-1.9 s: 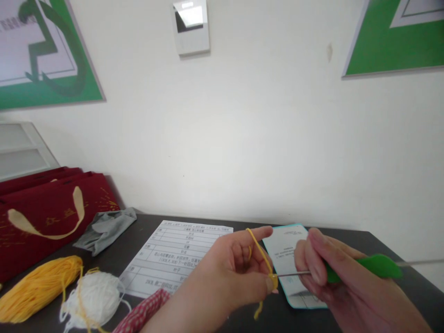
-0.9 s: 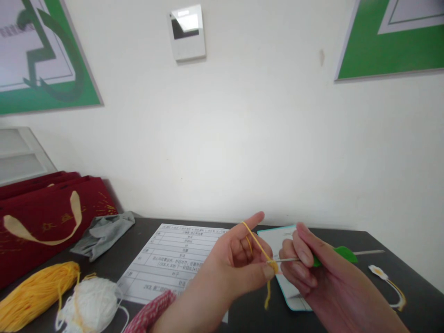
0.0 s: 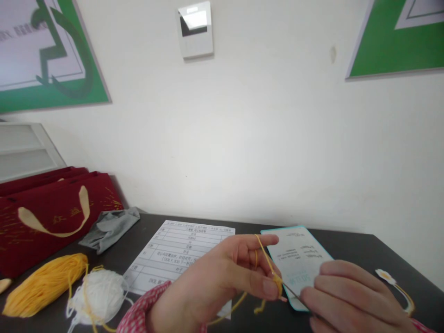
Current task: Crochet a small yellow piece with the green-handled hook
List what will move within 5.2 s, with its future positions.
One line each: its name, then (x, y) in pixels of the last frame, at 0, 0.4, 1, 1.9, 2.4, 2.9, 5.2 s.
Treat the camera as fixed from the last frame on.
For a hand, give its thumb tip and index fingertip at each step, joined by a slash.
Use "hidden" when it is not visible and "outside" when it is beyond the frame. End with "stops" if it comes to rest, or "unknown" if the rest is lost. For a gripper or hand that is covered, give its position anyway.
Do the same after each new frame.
green-handled crochet hook: (365, 299) (383, 324) (324, 260) hidden hidden (366, 294) hidden
small yellow crochet piece: (277, 286) (284, 310) (286, 281) (288, 288) (289, 274) (292, 279) (267, 249)
left hand: (285, 305)/(288, 247) (288, 330)/(308, 269) (310, 286)/(257, 218) (304, 294)/(266, 225) (296, 281)/(262, 218) (318, 289)/(263, 225) (257, 249)/(247, 211)

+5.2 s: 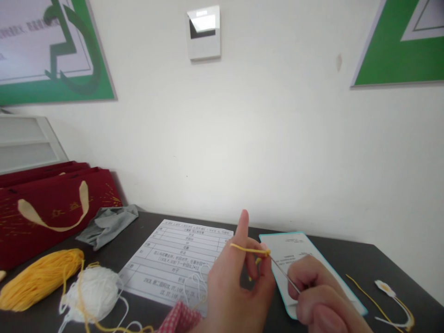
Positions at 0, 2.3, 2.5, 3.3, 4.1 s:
green-handled crochet hook: hidden hidden hidden (372, 291) (327, 271)
small yellow crochet piece: (266, 254) (263, 254) (263, 256) (280, 296) (286, 279)
left hand: (256, 254)/(247, 214) (255, 260)/(261, 258) (257, 261)/(259, 237) (284, 311)/(286, 242) (306, 287)/(252, 212)

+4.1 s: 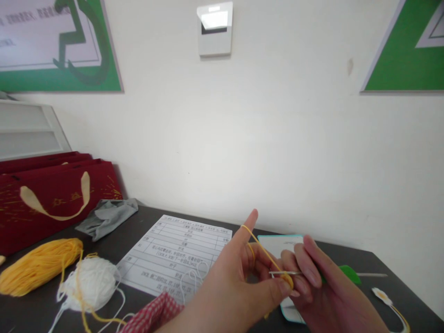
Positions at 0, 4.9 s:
green-handled crochet hook: (330, 275) (372, 304)
small yellow crochet piece: (287, 280) (274, 281)
left hand: (307, 289)/(253, 212) (273, 288)/(282, 248)
right hand: (309, 237)/(312, 284) (322, 252)/(316, 308)

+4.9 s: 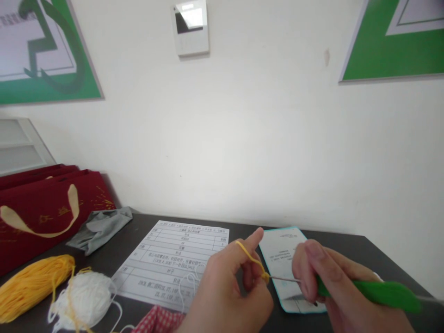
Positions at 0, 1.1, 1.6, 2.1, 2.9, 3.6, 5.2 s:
green-handled crochet hook: (354, 290) hidden (339, 299) (331, 284) (320, 264) (338, 282) (332, 263)
small yellow crochet piece: (266, 277) (256, 276) (256, 273) (257, 274) (263, 264) (271, 272) (275, 277)
left hand: (265, 285)/(272, 243) (261, 283)/(266, 233) (260, 280)/(267, 234) (262, 283)/(265, 227) (286, 273)/(254, 215) (290, 289)/(235, 213) (297, 288)/(245, 215)

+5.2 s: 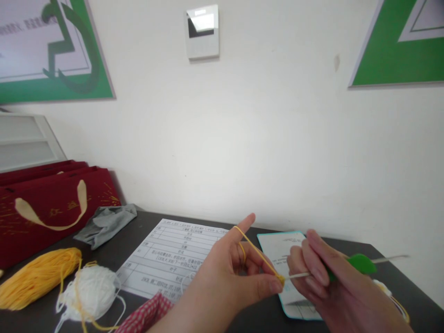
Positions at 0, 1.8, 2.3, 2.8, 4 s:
green-handled crochet hook: (340, 268) (374, 301) (385, 315) (377, 302) outside
small yellow crochet piece: (280, 280) (281, 320) (278, 316) (277, 314) (284, 321)
left hand: (304, 292)/(250, 216) outside/(312, 281) (276, 326)/(305, 270) (278, 329)/(302, 267) (288, 305)/(256, 252)
right hand: (309, 234)/(324, 286) (344, 254)/outside (353, 264)/outside (342, 255)/outside (290, 324)/outside

